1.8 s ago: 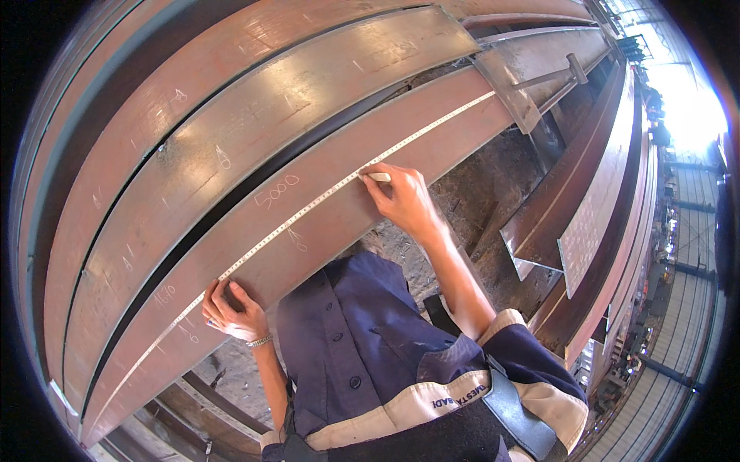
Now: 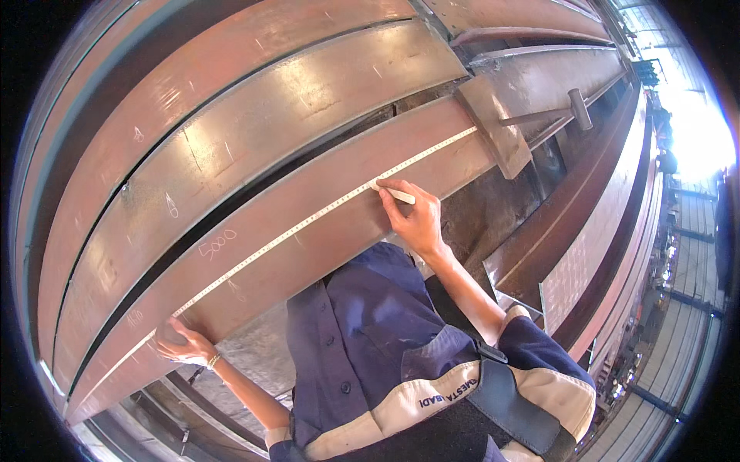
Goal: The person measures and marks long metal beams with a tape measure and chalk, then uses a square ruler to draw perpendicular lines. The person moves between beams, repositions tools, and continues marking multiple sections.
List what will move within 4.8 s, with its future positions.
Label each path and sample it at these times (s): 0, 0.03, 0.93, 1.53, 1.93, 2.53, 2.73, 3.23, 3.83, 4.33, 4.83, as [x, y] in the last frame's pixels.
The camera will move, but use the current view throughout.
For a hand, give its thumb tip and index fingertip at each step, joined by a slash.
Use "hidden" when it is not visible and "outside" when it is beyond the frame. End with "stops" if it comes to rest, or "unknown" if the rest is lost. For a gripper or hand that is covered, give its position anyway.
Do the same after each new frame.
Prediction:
white chalk stick: [397, 194] [397, 193] [391, 190] [396, 201] [515, 236] [571, 347] [579, 341] [568, 335] [494, 150] [453, 150] [469, 148]
right hand: [383, 193]/[382, 182] [383, 192]/[382, 181] [379, 190]/[378, 179] [387, 197]/[391, 192] [434, 229]/[460, 202] [569, 440]/[583, 361] [561, 431]/[585, 365] [553, 385]/[588, 343] [443, 164]/[450, 150] [438, 146]/[437, 144] [458, 145]/[456, 140]

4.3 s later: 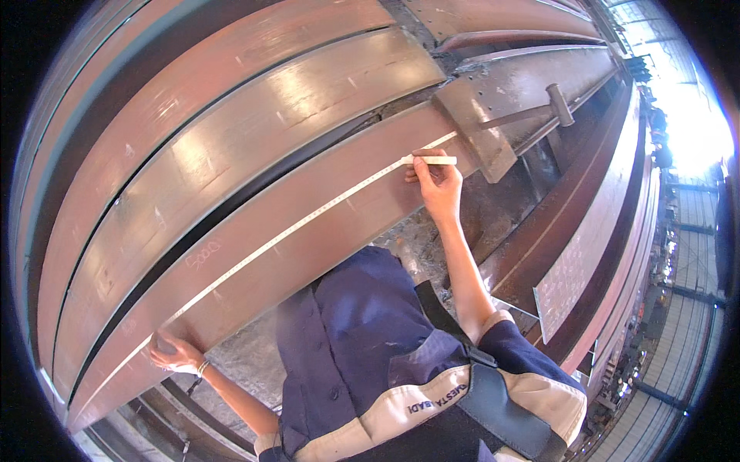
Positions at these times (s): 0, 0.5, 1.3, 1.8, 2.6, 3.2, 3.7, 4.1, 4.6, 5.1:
white chalk stick: [432, 161] [450, 158] [444, 157] [439, 158] [436, 159] [434, 159] [442, 170] [453, 159] [367, 228] [374, 231]
right hand: [416, 158]/[416, 156] [439, 155]/[437, 151] [431, 155]/[429, 151] [426, 158]/[424, 154] [423, 160]/[423, 153] [421, 160]/[422, 153] [439, 176]/[446, 172] [440, 162]/[443, 165] [366, 241]/[374, 236] [368, 243]/[374, 237]

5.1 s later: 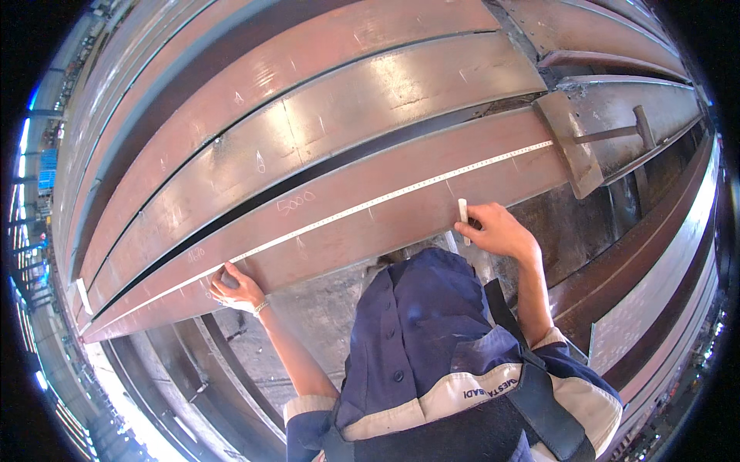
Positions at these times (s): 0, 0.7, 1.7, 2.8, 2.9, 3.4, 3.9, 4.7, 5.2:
white chalk stick: [464, 217] [406, 302] [340, 241] [384, 198] [386, 201] [373, 201] [396, 229] [434, 275] [492, 301]
steel plate weight with T-handle: [572, 141] [572, 141] [586, 152] [629, 176] [631, 189] [534, 301] [494, 310] [510, 348] [510, 348]
black reel tape measure with white tape: [364, 206] [306, 241] [306, 241] [442, 153] [431, 159] [405, 155] [437, 119] stops
left hand: [226, 261]/[220, 270] [398, 308]/[396, 299] [350, 236]/[341, 228] [395, 195]/[385, 186] [398, 197]/[386, 188] [388, 195]/[376, 187] [383, 190]/[368, 181] [437, 280]/[439, 271] [432, 264]/[437, 260]
right hand: [457, 227]/[462, 224] [407, 315]/[410, 303] [604, 95]/[619, 102] [635, 162]/[633, 164] [638, 188]/[634, 199] [540, 304]/[539, 312] [488, 321]/[489, 325] [442, 292]/[444, 275] [483, 316]/[485, 308]

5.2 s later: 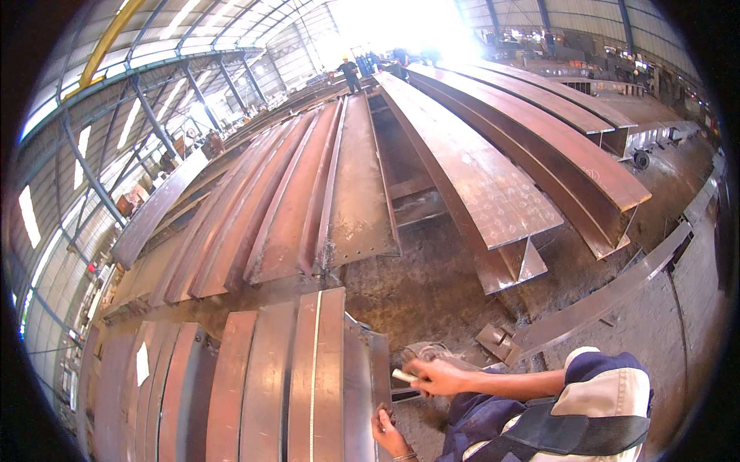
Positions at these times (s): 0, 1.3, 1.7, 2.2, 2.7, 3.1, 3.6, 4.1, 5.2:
white chalk stick: [404, 377] [431, 257] [459, 262] [489, 267] [485, 271] [432, 246] [356, 210] hidden hidden
black reel tape measure with white tape: [313, 375] hidden hidden [374, 340] [365, 353] [371, 313] [348, 215] [322, 236] [391, 266]
left hand: [380, 413]/[384, 408] [390, 309]/[387, 314] [378, 328]/[372, 338] [386, 333]/[384, 352] [367, 347]/[372, 353] [373, 317]/[375, 323] [351, 240]/[346, 243] [321, 238]/[313, 258] [396, 252]/[390, 275]
right hand: [413, 385]/[412, 381] [432, 258]/[432, 259] [461, 266]/[469, 274] [486, 267]/[494, 272] [482, 273]/[491, 277] [450, 249]/[456, 254] [358, 208]/[357, 214] [329, 226]/[317, 228] [385, 240]/[384, 248]

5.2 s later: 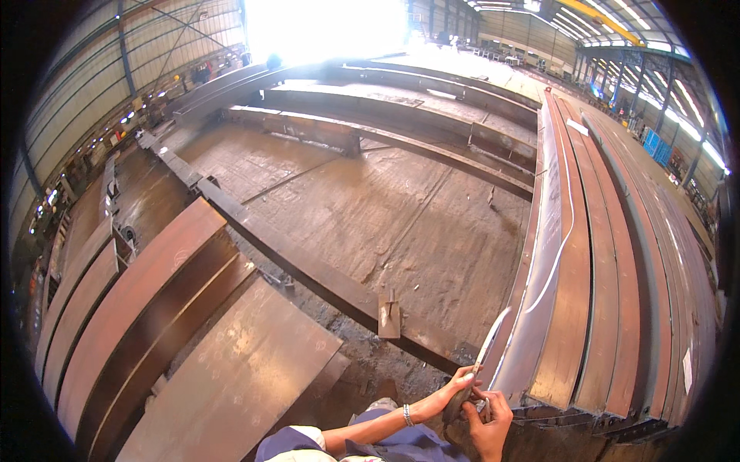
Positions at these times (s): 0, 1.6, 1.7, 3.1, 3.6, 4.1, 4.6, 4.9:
black reel tape measure with white tape: [459, 400] [432, 318] [431, 316] [480, 214] [512, 193] [514, 175] [497, 138] [495, 128]
left hand: [468, 377]/[481, 369] [432, 301]/[448, 312] [431, 299]/[447, 311] [473, 200]/[483, 209] [498, 183]/[507, 189] [509, 164]/[517, 172] [493, 132]/[500, 140] [491, 121]/[500, 130]
right hand: [466, 406]/[478, 390] [451, 312]/[456, 310] [451, 311]/[455, 309] [492, 207]/[493, 207] [520, 179]/[521, 181] [517, 166]/[519, 170] [500, 130]/[503, 134] [496, 130]/[497, 132]

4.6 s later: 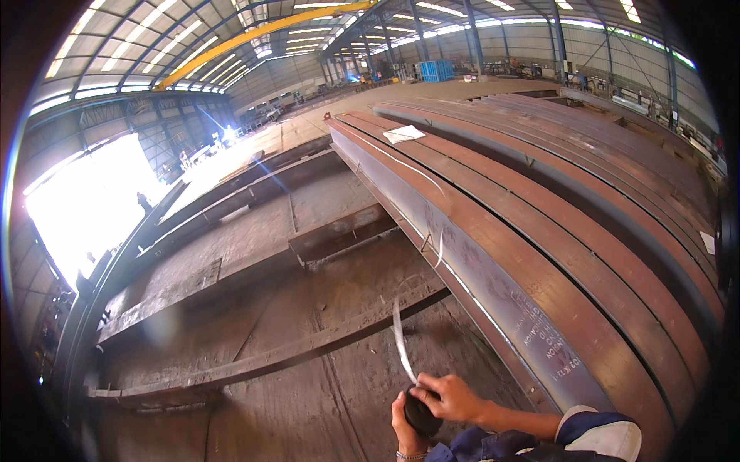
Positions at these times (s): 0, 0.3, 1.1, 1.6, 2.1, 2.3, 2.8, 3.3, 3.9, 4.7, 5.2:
white chalk stick: hidden hidden [388, 218] [388, 202] [343, 179] [339, 172] hidden hidden hidden hidden hidden
black reel tape measure with white tape: [422, 411] [380, 363] [383, 237] [385, 213] [344, 185] [333, 181] [330, 170] [339, 147] [341, 139] [333, 141] [324, 141]
left hand: [395, 396]/[417, 385] [357, 350]/[384, 341] [370, 233]/[384, 235] [381, 211]/[391, 214] [343, 183]/[354, 186] [330, 178]/[338, 180] [324, 169]/[334, 171] [330, 143]/[340, 144] [335, 138]/[344, 139] [330, 141]/[335, 141] [319, 142]/[325, 142]
right hand: [414, 393]/[421, 388] [392, 377]/[393, 369] [381, 218]/[387, 221] [382, 203]/[387, 205] [340, 180]/[342, 179] [336, 173]/[339, 173] [325, 169]/[328, 168] [343, 146]/[345, 146] [344, 139]/[345, 139] [334, 136]/[335, 136] [323, 137]/[324, 137]

